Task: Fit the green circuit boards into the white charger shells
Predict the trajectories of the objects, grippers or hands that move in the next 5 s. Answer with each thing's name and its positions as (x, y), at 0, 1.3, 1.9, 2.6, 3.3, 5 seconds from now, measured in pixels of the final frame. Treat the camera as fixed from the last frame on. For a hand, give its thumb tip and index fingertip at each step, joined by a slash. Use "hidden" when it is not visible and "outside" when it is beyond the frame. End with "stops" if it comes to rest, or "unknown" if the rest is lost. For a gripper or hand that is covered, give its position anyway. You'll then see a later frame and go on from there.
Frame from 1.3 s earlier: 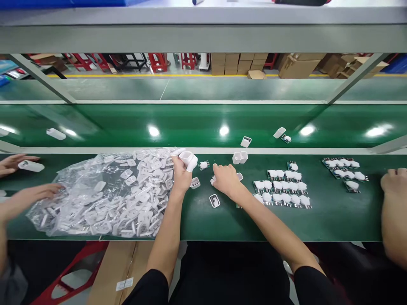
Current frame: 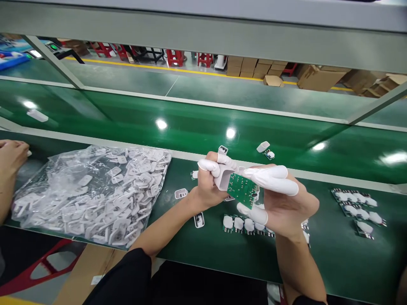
white charger shell: (225, 178) (230, 169) (244, 166) (238, 167) (186, 141) (143, 140)
green circuit board: (242, 189) (230, 170) hidden hidden hidden hidden
left hand: (247, 183)/(215, 176) (254, 177)/(224, 163) (245, 166)/(239, 162) (240, 159)/(236, 161) (190, 144)/(186, 139) (186, 142)/(187, 131)
right hand: (236, 200)/(260, 178) (231, 194)/(240, 159) (243, 179)/(251, 148) (238, 181)/(245, 151) (237, 169)/(242, 147) (190, 144)/(193, 139)

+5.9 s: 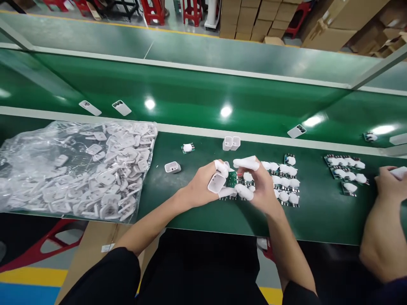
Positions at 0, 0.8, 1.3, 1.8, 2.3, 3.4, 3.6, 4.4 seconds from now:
white charger shell: (217, 182) (219, 184) (221, 181) (216, 168) (232, 180) stops
green circuit board: (233, 179) (234, 177) (235, 179) (249, 175) (249, 184) (239, 182) (238, 182) (236, 180)
left hand: (239, 193)/(222, 179) (236, 200)/(223, 183) (234, 191)/(224, 177) (225, 177)/(221, 162) (232, 193)/(236, 171) (234, 196)/(237, 173) stops
right hand: (232, 186)/(233, 168) (228, 189)/(233, 166) (231, 189)/(232, 171) (245, 186)/(254, 167) (248, 197)/(255, 170) (239, 198)/(244, 172) (238, 198)/(242, 171) (237, 197)/(244, 168)

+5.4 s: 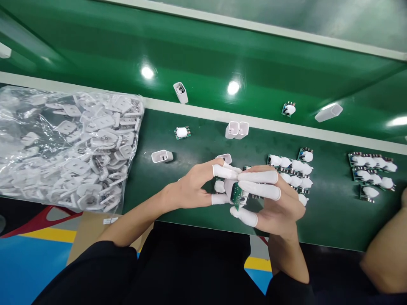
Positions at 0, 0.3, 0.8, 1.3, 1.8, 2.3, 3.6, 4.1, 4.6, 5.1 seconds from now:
white charger shell: (231, 189) (231, 189) (230, 188) (233, 188) (229, 187) (227, 185) (116, 123) (122, 100) (165, 85) (150, 69)
green circuit board: (237, 195) (237, 196) (236, 192) (236, 189) (234, 186) (232, 182) hidden hidden hidden hidden
green circuit board: (289, 109) (289, 109) (289, 109) (289, 109) (289, 109) (289, 109) (197, 89) (199, 63) (245, 75) (269, 79)
left hand: (235, 202)/(241, 181) (234, 202)/(240, 180) (234, 200)/(236, 178) (232, 201)/(236, 176) (230, 196)/(238, 175) (231, 195)/(234, 173) (125, 116)/(123, 106) (136, 91)/(136, 93) (161, 65)/(170, 73) (163, 79)/(153, 68)
right hand: (236, 201)/(243, 184) (236, 201)/(242, 186) (235, 200)/(242, 183) (231, 197)/(241, 176) (230, 195)/(231, 199) (231, 196)/(234, 201) (206, 97)/(196, 96) (192, 78)/(189, 55) (227, 101)/(244, 52) (253, 105)/(268, 52)

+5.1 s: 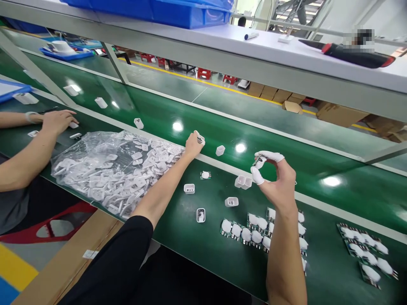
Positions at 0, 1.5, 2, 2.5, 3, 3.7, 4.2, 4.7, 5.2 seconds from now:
white charger shell: (200, 138) (185, 128) (185, 128) (185, 128) (185, 128) (185, 128) (185, 128) (185, 128) hidden
white charger shell: (220, 150) (232, 166) (231, 179) (227, 178) stops
green circuit board: (260, 161) (270, 178) (250, 187) (241, 187) stops
left hand: (203, 143)/(200, 137) (234, 180)/(239, 169) (225, 180)/(238, 179) (221, 194)/(236, 180) stops
right hand: (254, 169)/(258, 155) (265, 186)/(272, 164) (245, 199)/(257, 171) (239, 198)/(245, 171) (234, 199)/(241, 172) stops

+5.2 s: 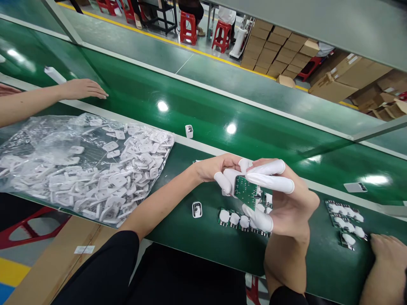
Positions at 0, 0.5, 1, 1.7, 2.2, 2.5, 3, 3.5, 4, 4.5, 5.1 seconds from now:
white charger shell: (231, 182) (231, 181) (233, 182) (235, 176) (242, 175) (251, 173) (258, 177) (229, 133) (215, 125) (195, 127) (184, 122)
green circuit board: (246, 191) (245, 189) (246, 188) (239, 177) (241, 178) (248, 178) (252, 178) hidden hidden hidden hidden
left hand: (224, 202)/(240, 178) (228, 200)/(242, 177) (229, 201)/(241, 176) (236, 185)/(246, 175) (234, 180)/(247, 170) (231, 172)/(238, 146) (245, 194)/(246, 178) (219, 121)/(218, 126) (209, 115)/(208, 119) (200, 131)/(193, 120) (214, 133)/(212, 128)
right hand: (241, 206)/(252, 179) (240, 204)/(250, 176) (242, 199)/(250, 175) (232, 189)/(238, 171) (238, 181)/(243, 165) (243, 179)/(251, 165) (247, 183)/(265, 158) (260, 173)/(286, 140) (265, 166)/(282, 141) (253, 178)/(251, 178) (202, 166)/(195, 163)

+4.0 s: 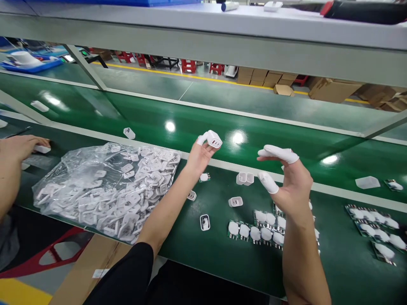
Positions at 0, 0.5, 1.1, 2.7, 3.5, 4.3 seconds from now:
white charger shell: (213, 140) (198, 143) (187, 140) stops
green circuit board: (204, 177) (204, 177) (203, 175) (303, 186) hidden (266, 174)
left hand: (208, 132)/(207, 135) (203, 146)/(195, 137) (214, 147)/(213, 142) (258, 188)/(274, 164) (252, 183)/(269, 167) (256, 187)/(261, 172)
right hand: (258, 171)/(267, 148) (256, 185)/(254, 185) (207, 179)/(201, 176) (280, 206)/(308, 178) unknown

